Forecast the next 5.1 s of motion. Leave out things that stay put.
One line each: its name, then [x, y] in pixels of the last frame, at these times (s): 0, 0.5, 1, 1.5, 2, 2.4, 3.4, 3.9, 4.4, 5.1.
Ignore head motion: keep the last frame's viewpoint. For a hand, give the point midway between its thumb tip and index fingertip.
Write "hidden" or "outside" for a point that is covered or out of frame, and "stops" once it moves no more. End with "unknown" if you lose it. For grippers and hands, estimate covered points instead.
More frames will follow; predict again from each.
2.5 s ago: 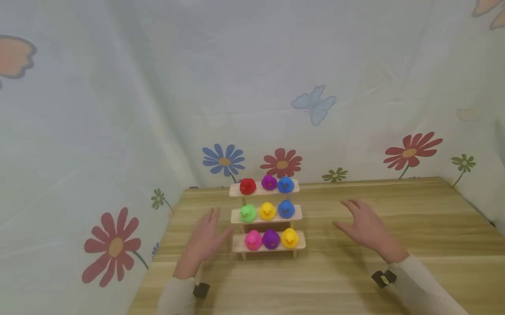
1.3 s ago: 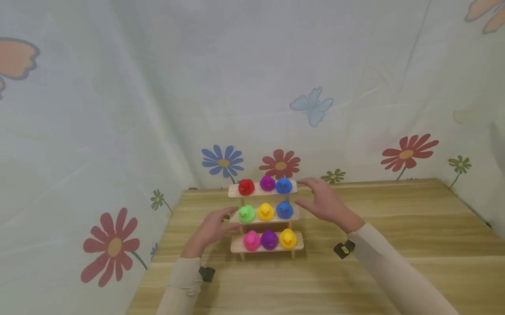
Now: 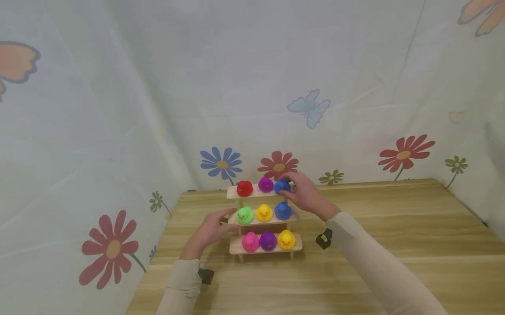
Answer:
blue rubber duck: [282, 187] [289, 184] [309, 184] [319, 189] [324, 197] [325, 199] [320, 210] stops
right hand: [273, 186] [282, 183] [301, 183] [312, 187] [316, 195] [317, 197] [313, 210] stops

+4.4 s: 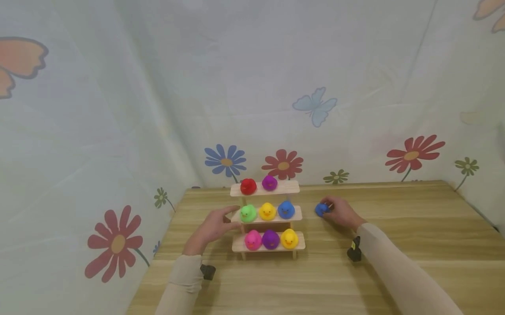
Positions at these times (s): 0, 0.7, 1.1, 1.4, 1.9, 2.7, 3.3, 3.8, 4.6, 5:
blue rubber duck: [286, 209] [286, 209] [286, 209] [286, 209] [286, 209] [286, 209] [287, 211] [286, 210] [293, 209] [301, 205]
right hand: [315, 208] [316, 206] [316, 204] [313, 205] [302, 207] [282, 210] [277, 210] [277, 209] [284, 208] [292, 205]

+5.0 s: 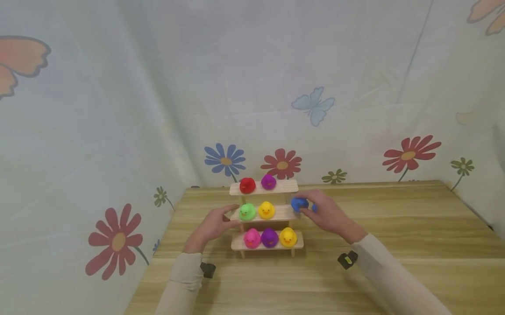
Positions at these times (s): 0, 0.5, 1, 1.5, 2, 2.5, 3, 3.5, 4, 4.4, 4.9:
blue rubber duck: [299, 204] [313, 202] [325, 201] [334, 204] [340, 205] [344, 208] stops
right hand: [290, 203] [305, 200] [316, 200] [325, 201] [331, 203] [335, 207] stops

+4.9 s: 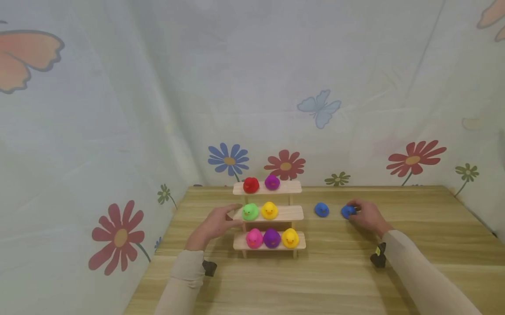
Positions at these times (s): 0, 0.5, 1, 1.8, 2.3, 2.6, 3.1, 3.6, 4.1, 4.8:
yellow rubber duck: [290, 238] [290, 238] [290, 238] [290, 238] [290, 238] [290, 238] [290, 239] [291, 239] [296, 240] [310, 236]
right hand: [340, 210] [339, 209] [339, 207] [339, 212] [316, 228] [299, 234] [284, 237] [284, 239] [287, 240] [303, 238]

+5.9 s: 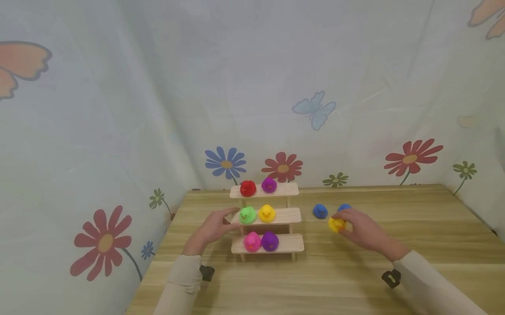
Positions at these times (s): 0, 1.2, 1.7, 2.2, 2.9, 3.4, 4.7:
yellow rubber duck: [336, 224] [358, 213] [365, 212] [366, 214] [366, 213] stops
right hand: [329, 224] [350, 212] [356, 210] [358, 212] [358, 211] [358, 209] [352, 206]

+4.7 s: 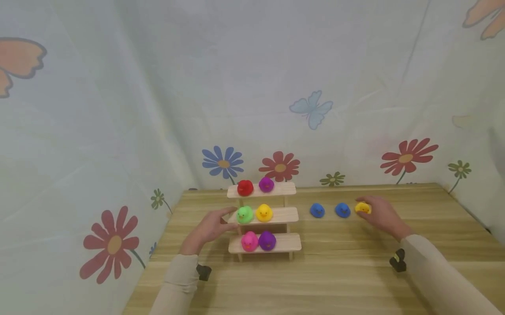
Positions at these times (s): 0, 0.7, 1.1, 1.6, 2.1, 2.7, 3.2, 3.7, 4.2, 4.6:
purple rubber duck: [266, 185] [266, 185] [266, 185] [266, 185] [266, 185] [266, 184] [267, 184] [272, 188] [292, 193] [306, 197]
right hand: [349, 205] [313, 200] [292, 198] [273, 191] [263, 185] [259, 184] [258, 184] [264, 190] [285, 193] [298, 197]

